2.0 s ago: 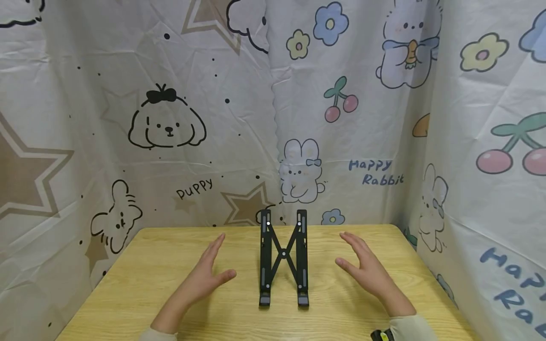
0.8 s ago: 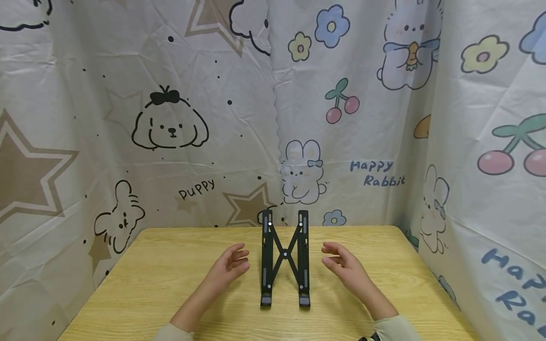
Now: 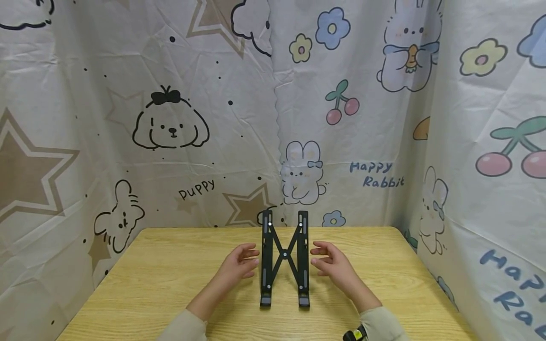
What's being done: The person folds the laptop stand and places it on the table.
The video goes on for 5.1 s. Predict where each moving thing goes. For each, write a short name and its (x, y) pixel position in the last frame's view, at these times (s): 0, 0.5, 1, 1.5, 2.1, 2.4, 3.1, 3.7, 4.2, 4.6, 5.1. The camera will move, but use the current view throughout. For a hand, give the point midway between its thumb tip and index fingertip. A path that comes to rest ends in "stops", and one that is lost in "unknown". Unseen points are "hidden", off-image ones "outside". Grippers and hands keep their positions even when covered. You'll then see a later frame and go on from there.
left hand: (258, 250) (261, 249) (262, 250) (263, 251) (263, 255) (264, 254) (264, 254) (268, 252) (270, 252) stops
right hand: (310, 248) (310, 250) (307, 252) (306, 254) (306, 255) (305, 255) (300, 256) (296, 254) (293, 254) stops

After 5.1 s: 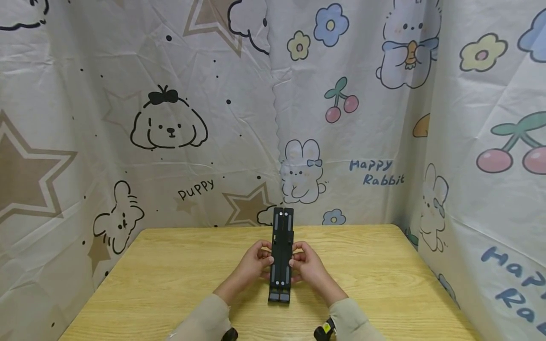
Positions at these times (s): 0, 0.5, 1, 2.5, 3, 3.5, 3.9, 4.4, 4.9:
left hand: (272, 250) (273, 250) (273, 255) (274, 279) (274, 278) (271, 274) (267, 272) (267, 277) (270, 280)
right hand: (289, 253) (290, 253) (295, 244) (290, 213) (295, 213) (299, 213) stops

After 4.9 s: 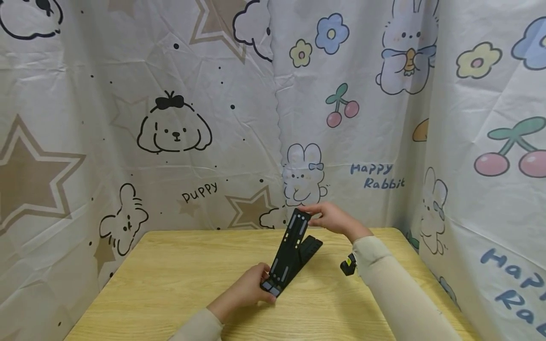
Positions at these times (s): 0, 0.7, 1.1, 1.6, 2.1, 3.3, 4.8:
left hand: (273, 282) (271, 280) (269, 280) (262, 273) (259, 270) (280, 254) (286, 254)
right hand: (301, 215) (308, 219) (310, 224) (309, 228) (310, 230) (321, 252) (324, 271)

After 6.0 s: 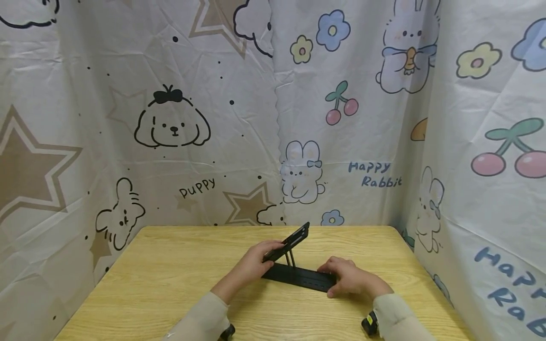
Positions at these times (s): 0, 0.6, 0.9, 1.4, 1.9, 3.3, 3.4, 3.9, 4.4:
black folding laptop stand: (291, 260) (291, 261) (290, 261) (288, 263) (287, 264) (286, 267) (285, 266) (281, 267) (278, 267)
left hand: (278, 252) (276, 247) (275, 246) (274, 244) (273, 244) (274, 240) stops
right hand: (319, 279) (316, 284) (315, 286) (313, 289) (314, 285) (303, 286) (302, 286) (293, 286) (288, 287)

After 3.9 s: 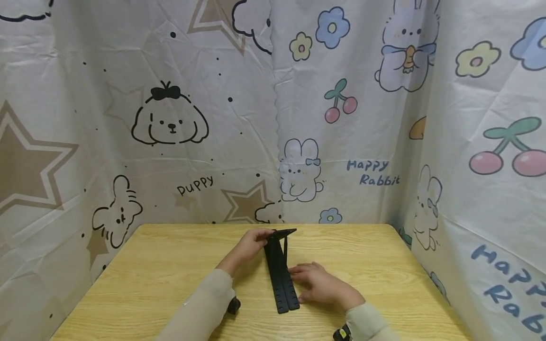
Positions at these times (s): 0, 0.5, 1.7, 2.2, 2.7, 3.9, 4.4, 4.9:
left hand: (270, 236) (270, 234) (261, 235) (261, 244) (266, 244) (269, 246) (268, 244) (269, 240)
right hand: (292, 284) (286, 285) (292, 267) (291, 254) (283, 248) (282, 249) (282, 248) (281, 244)

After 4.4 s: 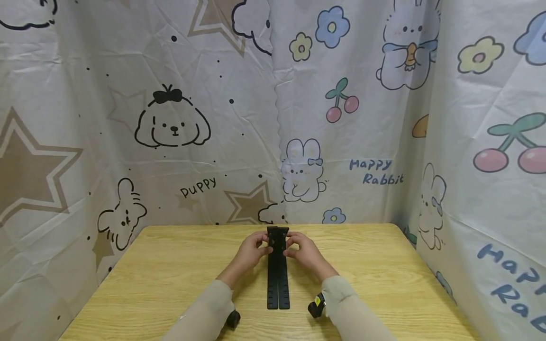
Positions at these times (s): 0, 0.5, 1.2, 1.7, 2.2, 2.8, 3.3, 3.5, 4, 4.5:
left hand: (271, 245) (272, 241) (272, 239) (270, 234) (270, 239) (273, 240) (272, 244) (272, 246) (273, 255) (272, 259)
right hand: (285, 249) (284, 244) (284, 240) (285, 236) (286, 238) (286, 240) (287, 243) (286, 245) (285, 253) (286, 257)

